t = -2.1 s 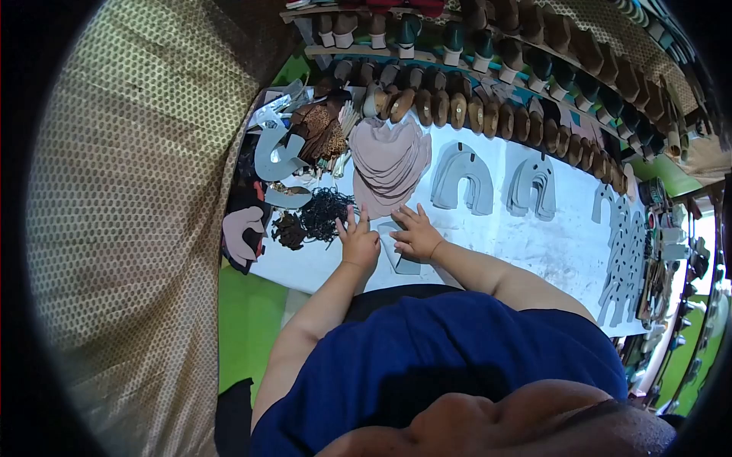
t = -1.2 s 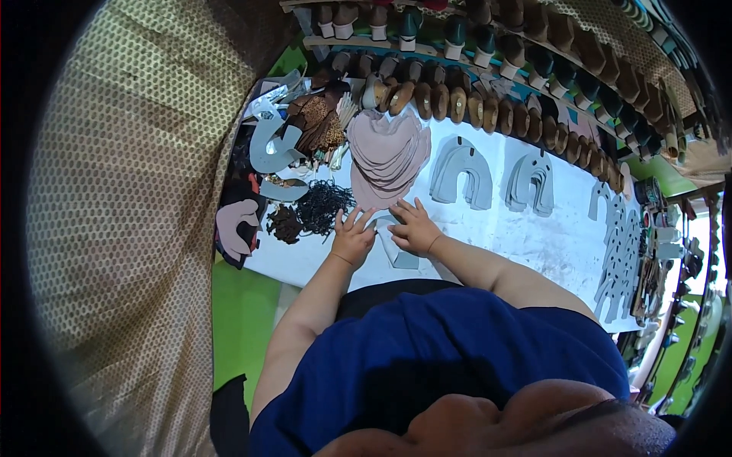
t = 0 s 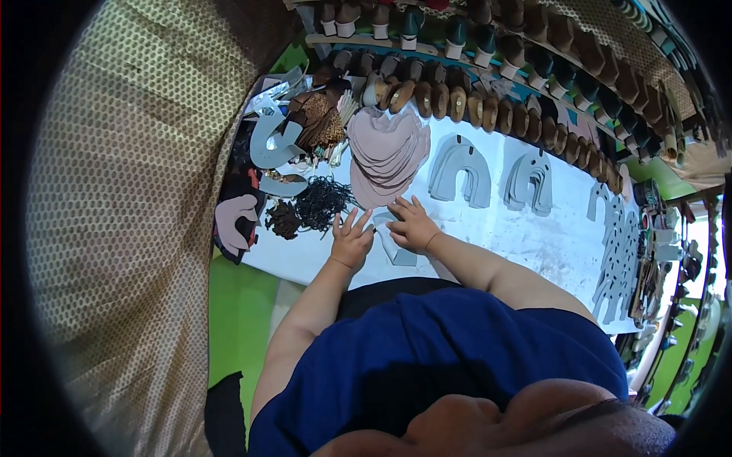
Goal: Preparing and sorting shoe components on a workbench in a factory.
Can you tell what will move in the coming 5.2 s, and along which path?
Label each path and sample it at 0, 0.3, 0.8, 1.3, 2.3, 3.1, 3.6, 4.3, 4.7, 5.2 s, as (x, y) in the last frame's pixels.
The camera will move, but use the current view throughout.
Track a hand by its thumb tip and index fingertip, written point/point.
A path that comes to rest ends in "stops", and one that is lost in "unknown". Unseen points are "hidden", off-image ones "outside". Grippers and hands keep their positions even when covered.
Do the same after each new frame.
small dark brown tab: hidden hidden hidden hidden hidden (316, 222) (357, 245) (352, 243) (352, 241) (385, 237)
left hand: (371, 236)/(372, 231) (368, 237)/(367, 236) (380, 249)/(377, 224) (366, 251)/(360, 222) (314, 272)/(293, 234) unknown
right hand: (394, 235)/(390, 227) (395, 232)/(386, 213) (394, 229)/(388, 207) (394, 225)/(389, 204) (312, 230)/(306, 222) (314, 227)/(317, 224) (362, 244)/(362, 244) (353, 253)/(356, 253) (351, 248)/(354, 246) (383, 241)/(386, 238)

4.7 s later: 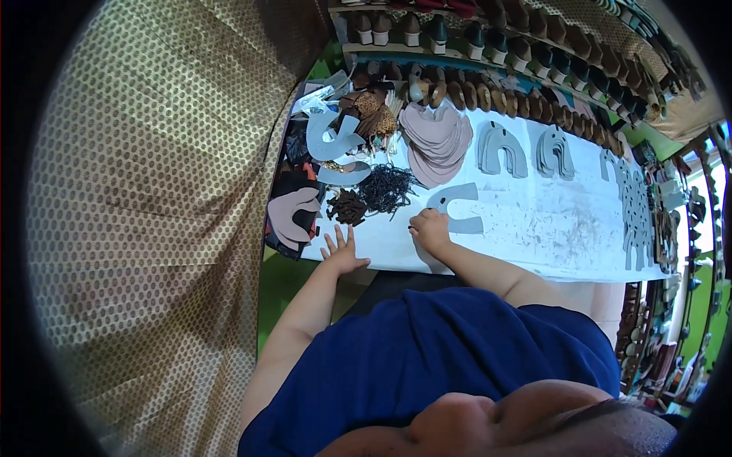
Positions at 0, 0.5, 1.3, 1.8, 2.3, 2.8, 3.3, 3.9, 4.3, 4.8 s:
small dark brown tab: (411, 227) (442, 218) stops
right hand: (412, 232)/(414, 230) (443, 221)/(445, 218) (446, 216)/(446, 214) (444, 218)/(446, 216) (445, 227)/(445, 220) (443, 240)/(444, 219) stops

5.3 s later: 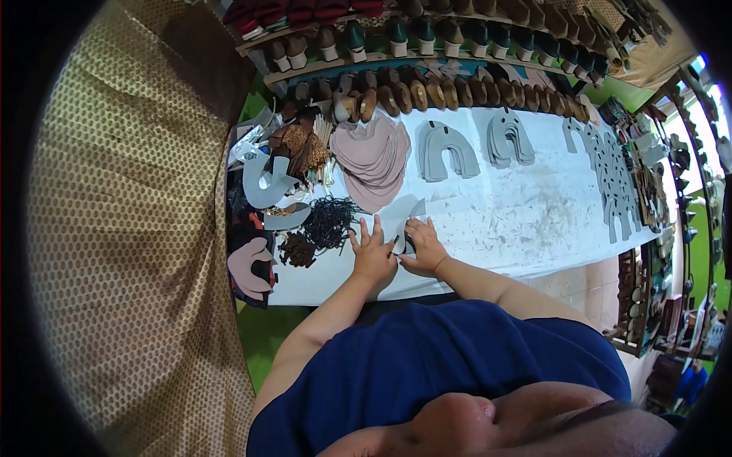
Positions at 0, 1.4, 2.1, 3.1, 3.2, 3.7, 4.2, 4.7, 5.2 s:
left hand: (393, 254)/(395, 245) (386, 243)/(385, 243) (378, 238)/(377, 238) (381, 247)/(376, 240) (380, 247)/(375, 239) (395, 256)/(393, 230) (361, 276)/(344, 247) (338, 292)/(314, 265) (333, 284)/(318, 261)
right hand: (402, 254)/(406, 233) (408, 246)/(407, 236) (413, 248)/(405, 232) (412, 249)/(404, 231) (411, 249)/(404, 231) (404, 252)/(403, 236) (400, 261)/(393, 236) (390, 246)/(388, 222) (394, 259)/(398, 231)

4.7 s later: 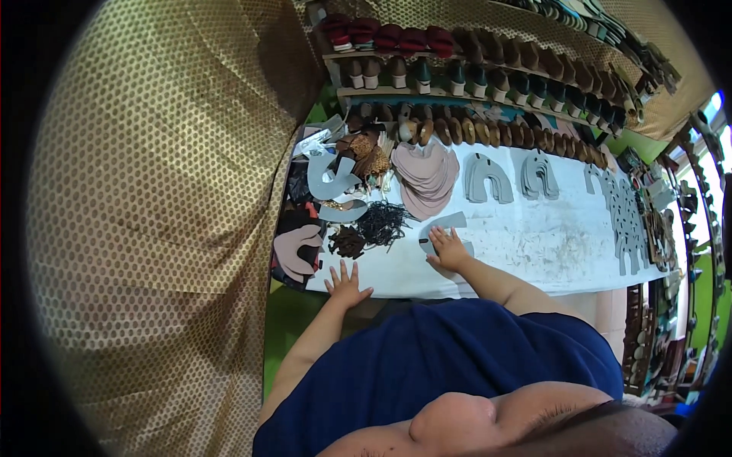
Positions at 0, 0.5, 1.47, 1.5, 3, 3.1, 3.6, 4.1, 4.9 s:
grey U-shaped shoe upper piece: (429, 236) (429, 236) (431, 237) (432, 236) (540, 194) (553, 194) (541, 167) (534, 169) (536, 174)
left hand: (373, 292)/(354, 263) (371, 283)/(359, 261) (373, 285)/(357, 260) (373, 285)/(357, 260) (379, 272)/(352, 250) (394, 264)/(369, 241) (428, 264)/(402, 236) (426, 270)/(400, 242) unknown
right hand: (429, 256)/(430, 235) (431, 268)/(438, 244) (443, 244)/(438, 231) (442, 242)/(438, 231) (539, 193)/(538, 188) (549, 190)/(548, 186) (541, 160)/(540, 158) (529, 156)/(532, 146) (516, 167)/(521, 156)

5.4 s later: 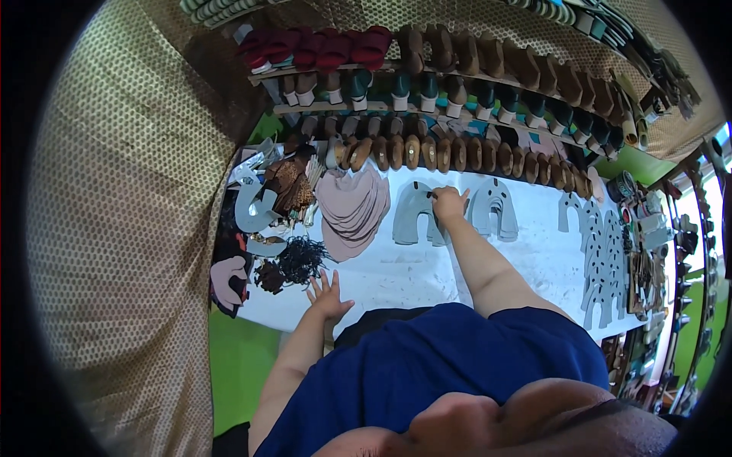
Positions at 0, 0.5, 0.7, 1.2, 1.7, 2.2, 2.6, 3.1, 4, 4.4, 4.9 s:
grey U-shaped shoe upper piece: (422, 202) (433, 229) (432, 247) (372, 281) (373, 273) (372, 271) (371, 272) (371, 272) (354, 288) (360, 291) (361, 290)
right hand: (434, 202)/(434, 193) (438, 217)/(435, 211) (449, 241)/(443, 235) (375, 269)/(369, 265) (391, 305)/(387, 290) (420, 307)/(423, 285) (455, 318)/(470, 296) (454, 317)/(469, 297) unknown

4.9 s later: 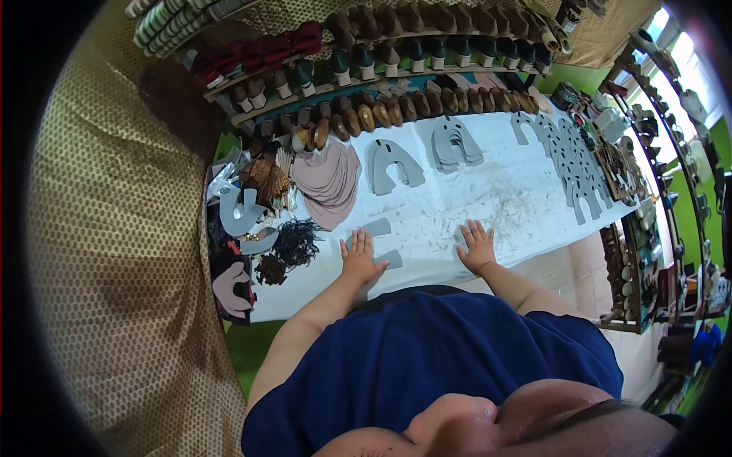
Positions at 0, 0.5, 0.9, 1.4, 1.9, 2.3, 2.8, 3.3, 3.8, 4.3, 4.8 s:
small dark brown tab: hidden hidden hidden hidden hidden (290, 274) (316, 261) (362, 238) (360, 240) (358, 246) (357, 248)
left hand: (386, 263)/(368, 233) (397, 261)/(386, 229) (343, 267)/(327, 244) (308, 299)/(277, 288) (312, 304)/(287, 282) (313, 310)/(290, 283) (312, 312)/(289, 283) (309, 312)/(284, 285) (328, 291)/(304, 275) (351, 277)/(335, 257) (349, 279)/(335, 260)

